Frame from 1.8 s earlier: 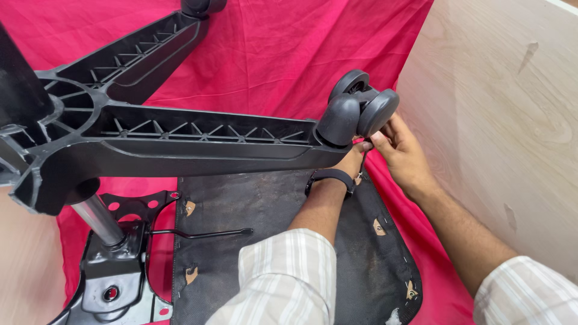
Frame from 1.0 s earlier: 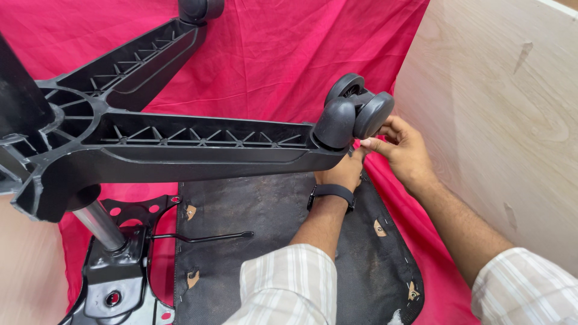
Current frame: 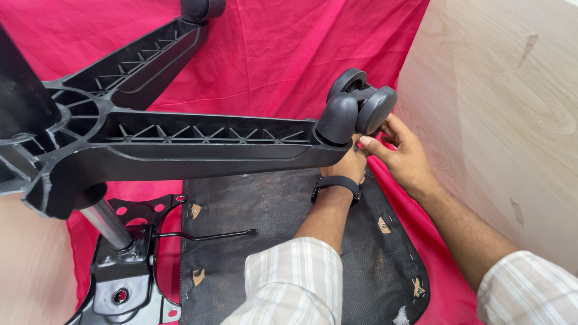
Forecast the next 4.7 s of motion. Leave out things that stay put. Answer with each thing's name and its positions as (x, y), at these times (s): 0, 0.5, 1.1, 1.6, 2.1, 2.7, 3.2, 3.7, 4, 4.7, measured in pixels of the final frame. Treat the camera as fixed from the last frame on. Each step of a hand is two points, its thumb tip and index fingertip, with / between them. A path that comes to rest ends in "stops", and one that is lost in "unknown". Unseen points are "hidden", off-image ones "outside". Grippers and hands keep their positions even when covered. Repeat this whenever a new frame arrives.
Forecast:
black-handled screwdriver: (370, 142) (386, 128) (371, 139) (374, 135) (382, 129) (384, 128) (376, 132) (387, 129) (385, 131) (386, 139)
left hand: (368, 148)/(365, 140) (381, 147)/(372, 138) (373, 148)/(370, 137) (374, 147)/(368, 135) (379, 143)/(367, 132) (377, 147)/(367, 141) (378, 140)/(360, 131) (375, 147)/(365, 137) (380, 148)/(374, 127) (380, 155)/(369, 148)
right hand: (363, 141)/(368, 114) (377, 132)/(382, 115) (372, 134)/(371, 110) (371, 132)/(373, 101) (374, 137)/(386, 100) (376, 135)/(376, 111) (374, 138)/(382, 101) (369, 140)/(382, 118) (376, 141)/(383, 115) (367, 142)/(385, 128)

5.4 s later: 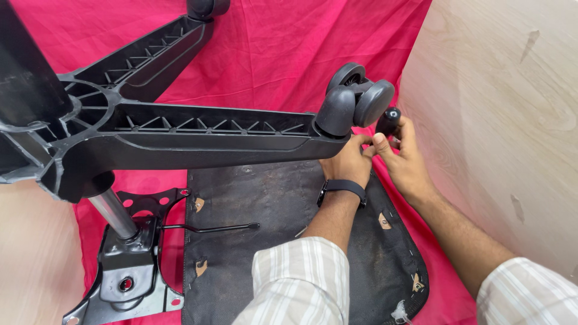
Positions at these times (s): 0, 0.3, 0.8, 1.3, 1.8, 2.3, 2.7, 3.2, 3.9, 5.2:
black-handled screwdriver: (384, 129) (374, 135) (382, 130) (393, 119) (377, 125) (393, 133) (386, 136) (381, 141) (382, 142) (375, 145)
left hand: (376, 146)/(368, 140) (369, 150)/(366, 138) (376, 147)/(373, 136) (374, 150)/(394, 133) (193, 23)/outside (278, 77)/(260, 70) (278, 77)/(267, 72) (254, 234)/(252, 219) (267, 252)/(252, 219) (263, 253)/(253, 223)
right hand: (374, 133)/(384, 115) (367, 146)/(387, 103) (373, 138)/(379, 110) (371, 123)/(385, 115) (369, 120)/(389, 109) (386, 112)/(397, 107) (371, 123)/(390, 98) (372, 136)/(381, 107) (372, 126)/(395, 99) (377, 128)/(389, 107)

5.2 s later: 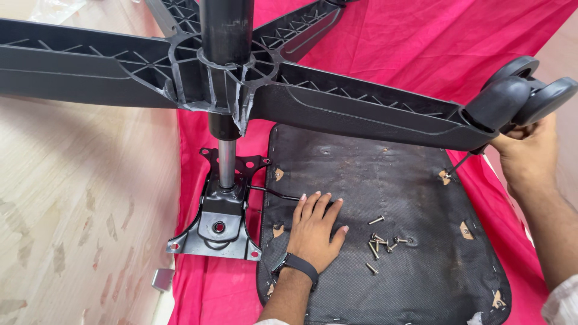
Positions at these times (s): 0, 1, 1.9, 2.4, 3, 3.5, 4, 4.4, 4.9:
black-handled screwdriver: (482, 147) (490, 145) (491, 141) (496, 142) (484, 142) (496, 139) (488, 140) (488, 139) (496, 140)
right hand: (490, 130)/(509, 110) (478, 135)/(492, 124) (481, 143)/(485, 128) (473, 147)/(480, 144) (468, 150)/(479, 142) (481, 144)/(486, 134) (466, 149)/(479, 138) (475, 146)/(479, 138) (475, 147)/(488, 136)

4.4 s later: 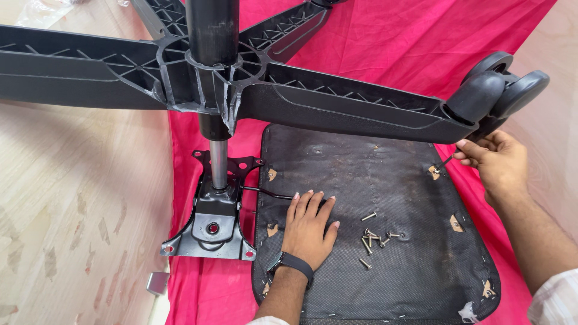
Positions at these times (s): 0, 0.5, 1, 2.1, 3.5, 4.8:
right hand: (463, 143)/(467, 134) (463, 143)/(476, 132) (453, 146)/(463, 136) (458, 145)/(481, 125) (459, 140)/(473, 133) (461, 143)/(468, 134)

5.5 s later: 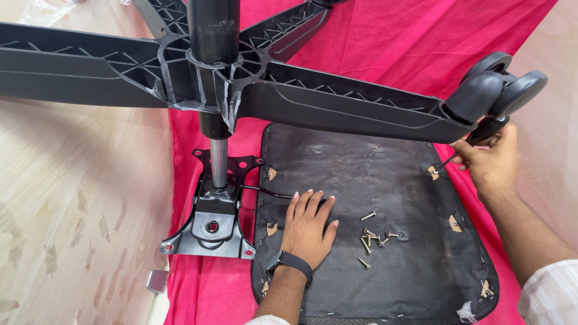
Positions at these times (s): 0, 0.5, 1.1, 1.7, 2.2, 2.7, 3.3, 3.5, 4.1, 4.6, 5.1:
black-handled screwdriver: (477, 135) (474, 134) (481, 135) (488, 142) (477, 138) (478, 137) (469, 138) (477, 138) (474, 139) (478, 139) (471, 139)
right hand: (457, 143)/(478, 130) (460, 139)/(475, 127) (468, 142)/(472, 132) (464, 141)/(475, 139) (453, 145)/(470, 145) (457, 141)/(469, 135) (442, 146)/(464, 144) (455, 144)/(463, 142) (452, 145)/(469, 143) (462, 148)/(462, 142) (450, 146)/(465, 141)

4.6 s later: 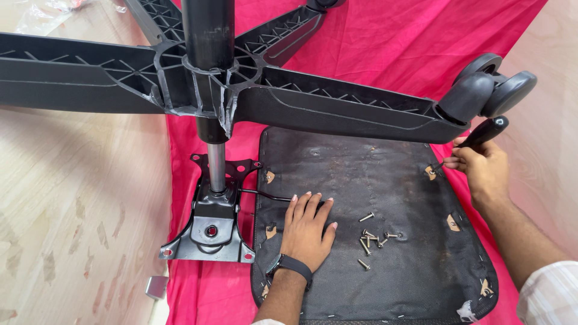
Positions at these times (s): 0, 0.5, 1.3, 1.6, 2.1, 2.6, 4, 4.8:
right hand: (458, 148)/(458, 142) (446, 147)/(461, 141) (455, 143)/(474, 142) (456, 143)/(459, 139) (451, 145)/(470, 142) (457, 149)/(459, 140) (445, 149)/(463, 147) (454, 146)/(453, 140)

